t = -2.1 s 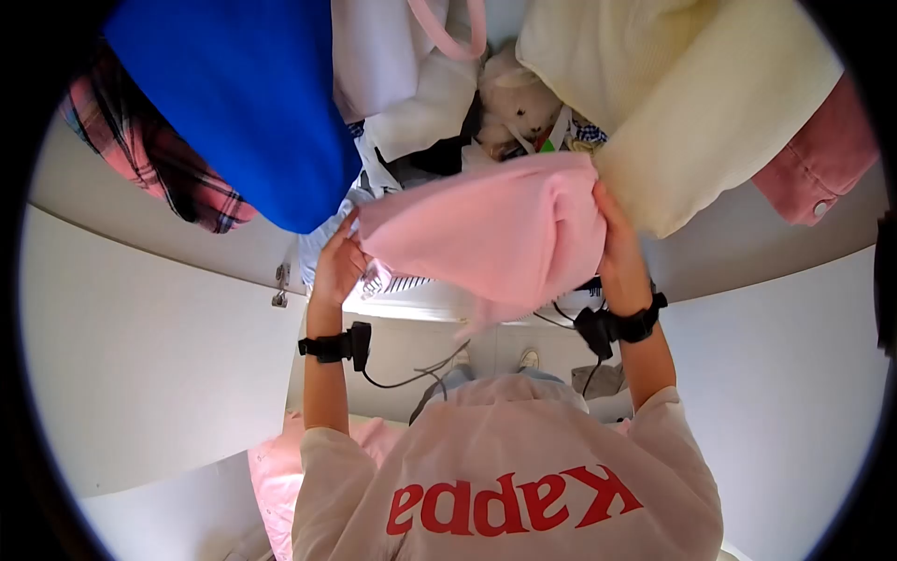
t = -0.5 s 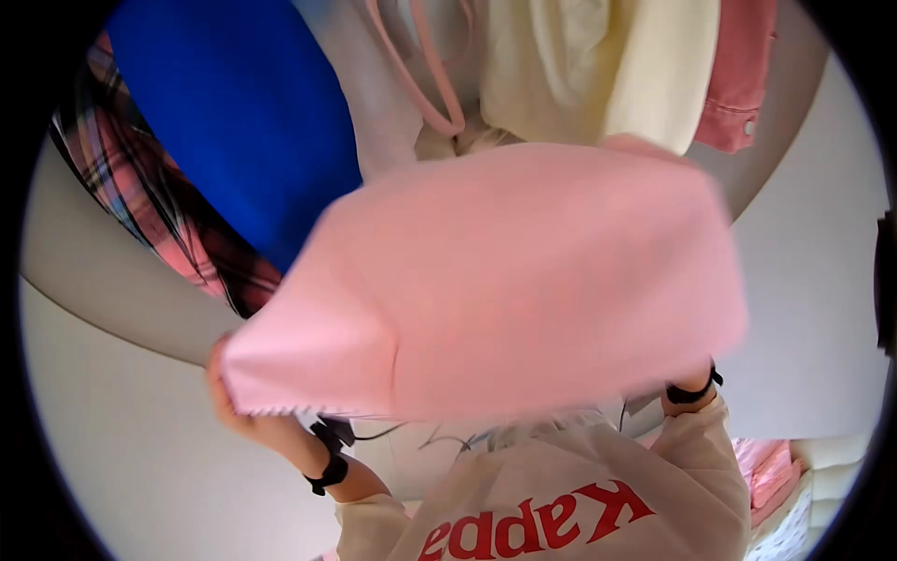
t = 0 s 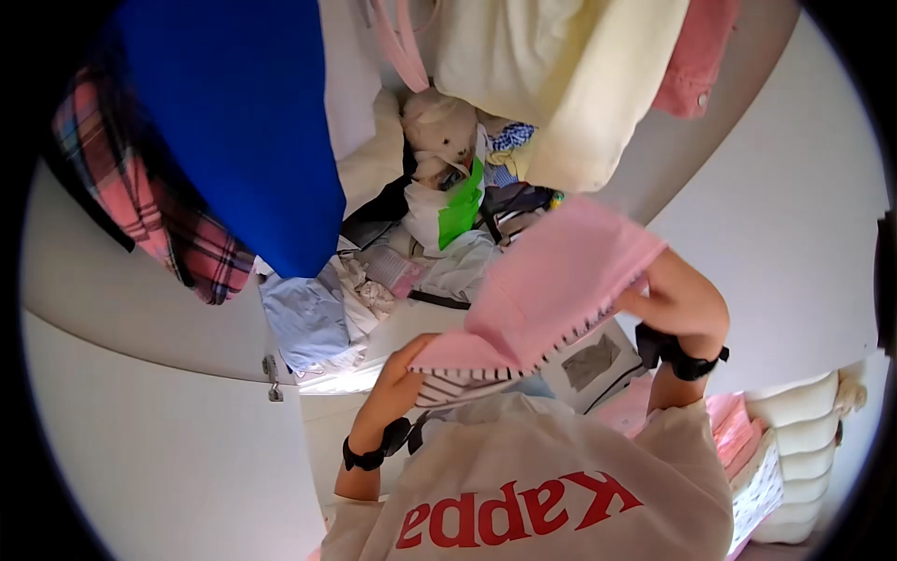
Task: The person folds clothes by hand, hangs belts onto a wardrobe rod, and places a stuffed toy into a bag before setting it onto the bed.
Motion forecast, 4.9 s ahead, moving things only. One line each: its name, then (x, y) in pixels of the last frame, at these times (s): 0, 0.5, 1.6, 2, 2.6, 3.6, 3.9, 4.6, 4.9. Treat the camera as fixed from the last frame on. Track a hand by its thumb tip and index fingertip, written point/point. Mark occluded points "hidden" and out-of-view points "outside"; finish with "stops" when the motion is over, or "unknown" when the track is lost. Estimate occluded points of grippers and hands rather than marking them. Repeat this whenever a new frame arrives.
pink top with striped sleeves: (540, 302) (503, 415) (455, 314) (456, 368) (385, 277) (395, 284) (395, 285) (385, 276) (410, 270)
left hand: (411, 376)/(434, 343) (458, 490)/(509, 463) (334, 346)/(361, 326) (359, 396)/(375, 379) (339, 323)/(327, 299) (341, 367)/(350, 362) (351, 374)/(347, 370) (357, 316)/(346, 299) (372, 279)/(351, 249)
right hand: (602, 301)/(584, 256) (585, 376)/(544, 326) (579, 287)/(576, 274) (561, 324)/(536, 306) (465, 280)/(459, 259) (486, 294)/(482, 297) (472, 288)/(476, 278) (396, 247)/(398, 241) (409, 221)/(407, 217)

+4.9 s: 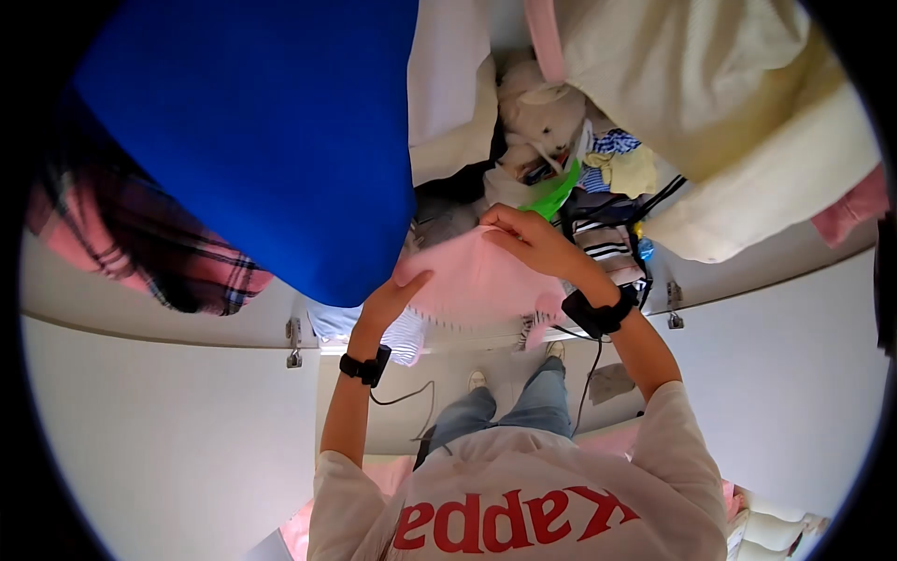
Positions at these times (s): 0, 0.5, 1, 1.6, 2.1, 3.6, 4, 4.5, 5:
pink top with striped sleeves: (474, 280) (500, 341) (468, 464) (385, 352) (371, 277) (357, 277) (351, 281) (331, 283) (322, 312)
left hand: (427, 281)/(410, 240) (431, 381)/(424, 371) (382, 505)/(392, 499) (289, 367)/(297, 360) (342, 319)/(330, 300) (413, 322)/(423, 312) (409, 320)/(410, 311) (430, 283)/(419, 268) (526, 335)/(501, 275)
right hand: (491, 237)/(488, 230) (563, 321)/(556, 303) (557, 473)/(538, 462) (462, 310)/(462, 292) (422, 303)/(416, 281) (487, 396)/(478, 387) (532, 402)/(532, 400) (593, 340)/(583, 328) (513, 328)/(500, 313)

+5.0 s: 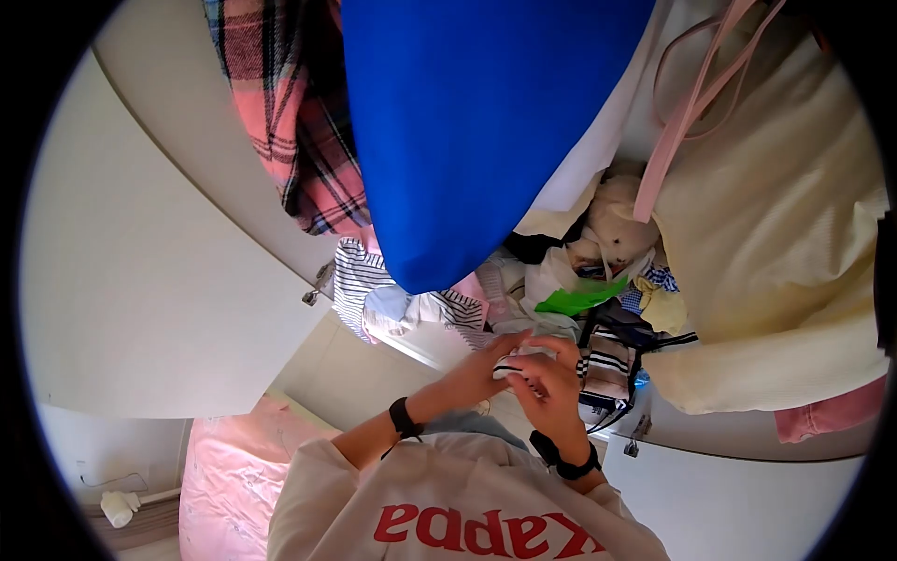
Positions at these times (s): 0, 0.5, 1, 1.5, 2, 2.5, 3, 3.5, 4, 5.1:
pink top with striped sleeves: (376, 280) (379, 269) (396, 280) (395, 291) (484, 332) (473, 339) (473, 336) (466, 334) (470, 334) (489, 339)
left hand: (516, 388)/(525, 334) (399, 278)/(410, 257) (324, 243)/(327, 240) (335, 261)/(340, 261) (366, 298)/(375, 285) (366, 320)/(377, 312) (392, 338)/(385, 314) (374, 327)/(370, 328) (376, 327)/(369, 344) (404, 342)/(404, 349)
right hand: (514, 376)/(514, 360) (456, 315)/(456, 301) (455, 309)/(458, 298) (497, 312)/(501, 313) (539, 333)/(542, 330) (508, 342)/(514, 319) (508, 341)/(511, 322) (483, 341)/(478, 326) (414, 346)/(403, 335) (442, 336)/(442, 326)

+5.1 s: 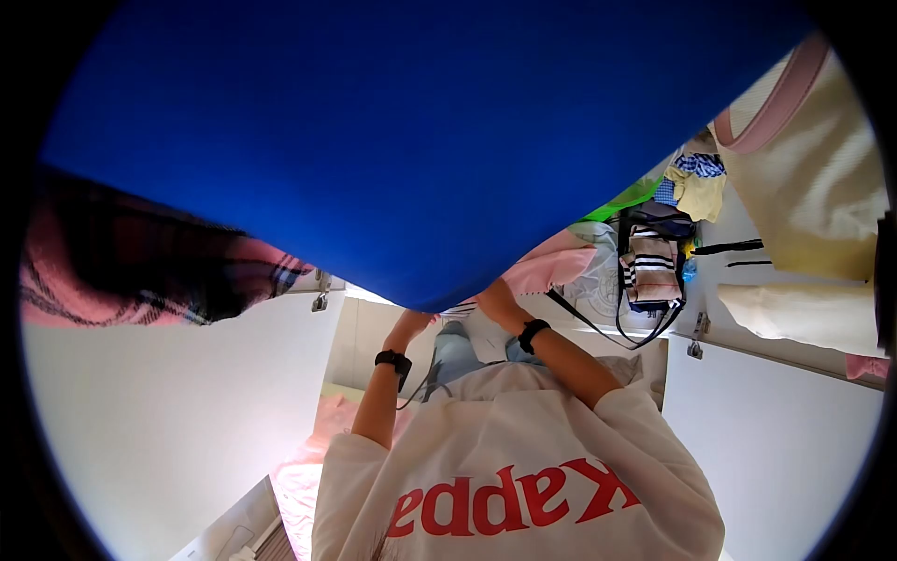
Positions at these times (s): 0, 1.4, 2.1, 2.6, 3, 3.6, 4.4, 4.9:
pink top with striped sleeves: (526, 275) (521, 282) (509, 307) (526, 281) (524, 269) (511, 256) (512, 257) (526, 270)
left hand: (436, 309)/(438, 315) (430, 301)/(439, 296) (422, 288)/(430, 285) (414, 287)/(415, 280) (431, 282)/(426, 280) (428, 280)/(417, 281) (417, 276)/(412, 287) (443, 296)/(436, 295)
right hand: (475, 289)/(471, 279) (464, 350)/(466, 350) (539, 368)/(527, 331) (652, 274)/(627, 259) (604, 280)/(606, 267) (628, 249)/(631, 249) (647, 249)/(643, 247) (650, 304)/(641, 283)

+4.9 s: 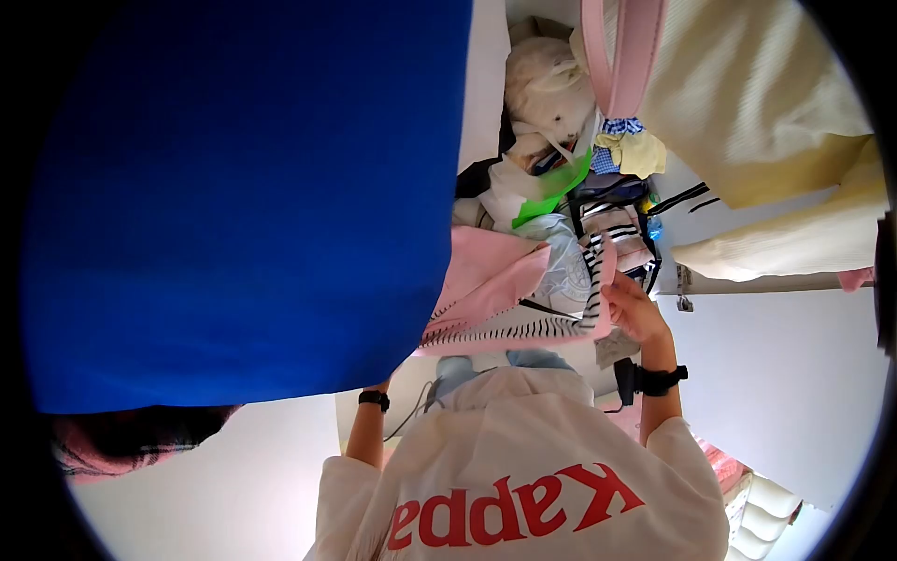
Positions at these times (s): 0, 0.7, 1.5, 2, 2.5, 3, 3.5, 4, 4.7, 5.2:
pink top with striped sleeves: (479, 292) (480, 292) (472, 278) (464, 285) (463, 283) (459, 284) (451, 308) (441, 326) (444, 326) (451, 355)
left hand: (415, 336)/(409, 337) (419, 345)/(417, 333) (439, 339)/(433, 315) (499, 312)/(489, 288) (418, 348)/(406, 338) (406, 345)/(399, 343) (409, 343)/(406, 333) (408, 358)/(409, 344) (417, 367)/(413, 348) (392, 381)/(397, 359)
right hand: (607, 288)/(593, 270) (583, 244)/(576, 234) (595, 222)/(592, 228) (538, 275)/(539, 267) (546, 263)/(550, 249) (536, 259)/(540, 241) (477, 293)/(471, 278) (416, 354)/(402, 344) (455, 285)/(438, 277) (490, 324)/(480, 333)

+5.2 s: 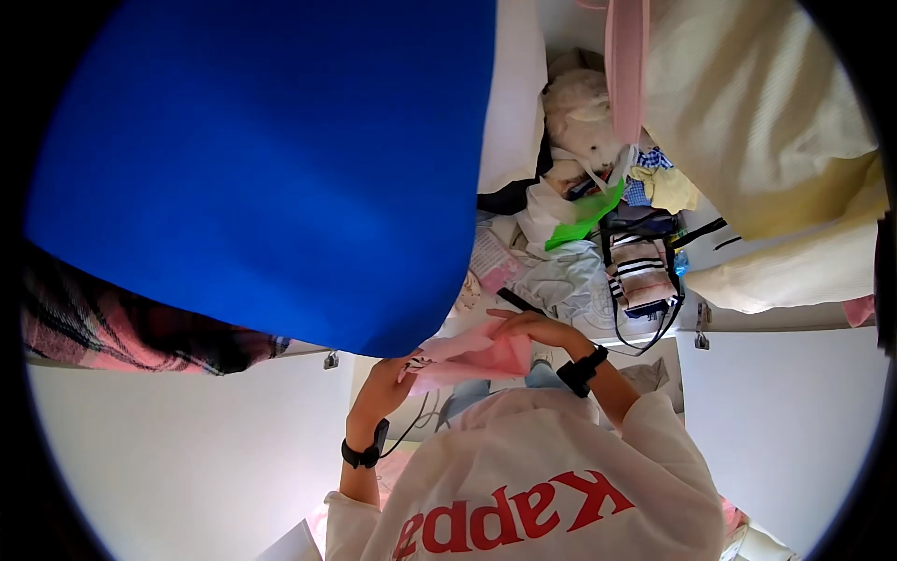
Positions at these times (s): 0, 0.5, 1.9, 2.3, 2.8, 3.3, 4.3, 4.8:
pink top with striped sleeves: (469, 358) (443, 354) (485, 289) (484, 304) (483, 301) (493, 322) (473, 334) (516, 329)
left hand: (410, 373)/(418, 353) (365, 368)/(370, 352) (441, 329)/(448, 331) (454, 346)/(461, 342) (450, 336)/(472, 327) (459, 370)/(464, 369) (428, 371)/(438, 360) (486, 344)/(489, 335)
right hand: (510, 334)/(499, 342) (527, 342)/(522, 338) (491, 339)/(480, 321) (499, 354)/(489, 339) (509, 349)/(512, 315) (521, 340)/(514, 324) (502, 336)/(512, 321) (548, 348)/(548, 326)

